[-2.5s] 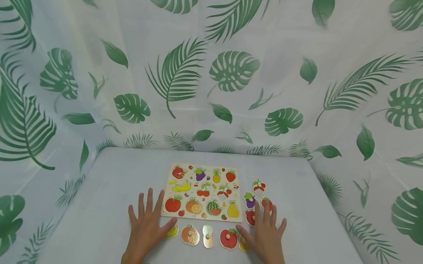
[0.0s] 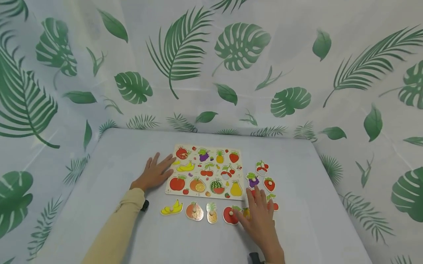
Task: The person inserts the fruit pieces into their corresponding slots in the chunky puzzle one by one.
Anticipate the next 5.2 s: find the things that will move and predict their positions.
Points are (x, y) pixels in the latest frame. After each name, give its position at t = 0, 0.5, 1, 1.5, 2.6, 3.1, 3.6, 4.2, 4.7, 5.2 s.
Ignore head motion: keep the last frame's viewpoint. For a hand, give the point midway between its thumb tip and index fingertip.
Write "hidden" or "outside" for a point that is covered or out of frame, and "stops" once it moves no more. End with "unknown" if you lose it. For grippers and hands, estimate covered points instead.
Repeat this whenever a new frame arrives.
yellow banana puzzle piece: (172, 209) (172, 209) (172, 209) (166, 208) (177, 172) (184, 156) (182, 164) stops
right hand: (245, 200) (203, 199) (176, 205) (177, 206) (187, 174) (192, 155) (189, 165) stops

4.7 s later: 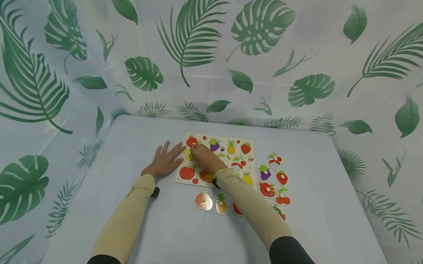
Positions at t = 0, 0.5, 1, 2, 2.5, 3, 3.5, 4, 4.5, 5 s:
orange fruit puzzle piece: (204, 201) (204, 201) (204, 201) (204, 201) (204, 201) (200, 200) (200, 199) (203, 178) (204, 168) (204, 173)
right hand: (198, 156) (199, 157) (202, 155) (217, 191) (208, 200) (209, 200) (210, 199) (214, 182) (212, 170) (212, 172)

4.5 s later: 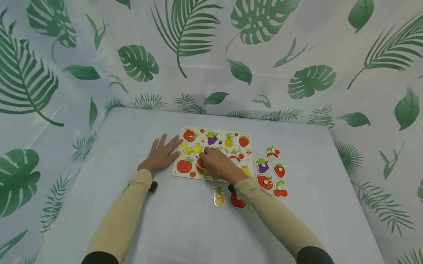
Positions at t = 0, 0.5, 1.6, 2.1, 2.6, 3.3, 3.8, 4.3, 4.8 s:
right hand: (210, 164) (210, 166) (208, 168) (214, 164) (220, 172) (224, 190) (223, 196) stops

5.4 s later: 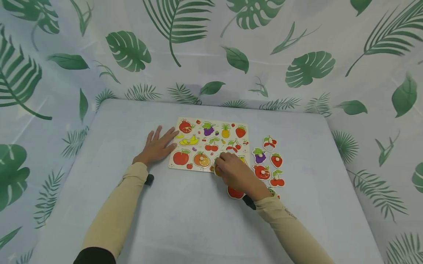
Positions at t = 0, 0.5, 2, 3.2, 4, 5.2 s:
pineapple puzzle piece: (217, 168) (224, 138) (224, 131) stops
right hand: (224, 169) (229, 140) (231, 130) (231, 131) (230, 131) (242, 138)

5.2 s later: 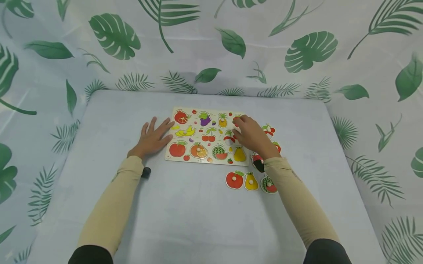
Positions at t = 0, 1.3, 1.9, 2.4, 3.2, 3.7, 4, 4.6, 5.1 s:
red apple puzzle piece: (235, 180) (235, 180) (231, 180) (230, 175) (205, 159) (185, 147) (178, 145) (175, 148) (174, 148)
right hand: (240, 128) (239, 178) (240, 178) (238, 174) (214, 157) (193, 145) (186, 142) (181, 143) (181, 144)

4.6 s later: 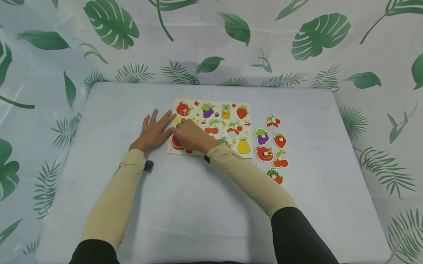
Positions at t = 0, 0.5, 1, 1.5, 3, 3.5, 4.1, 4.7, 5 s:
yellow pear puzzle piece: (257, 171) (257, 171) (257, 171) (257, 171) (257, 171) (257, 171) (257, 174) (257, 170) (252, 162)
right hand: (183, 136) (183, 137) (182, 137) (187, 135) (264, 164) (262, 177) (261, 178) (262, 172) (258, 163)

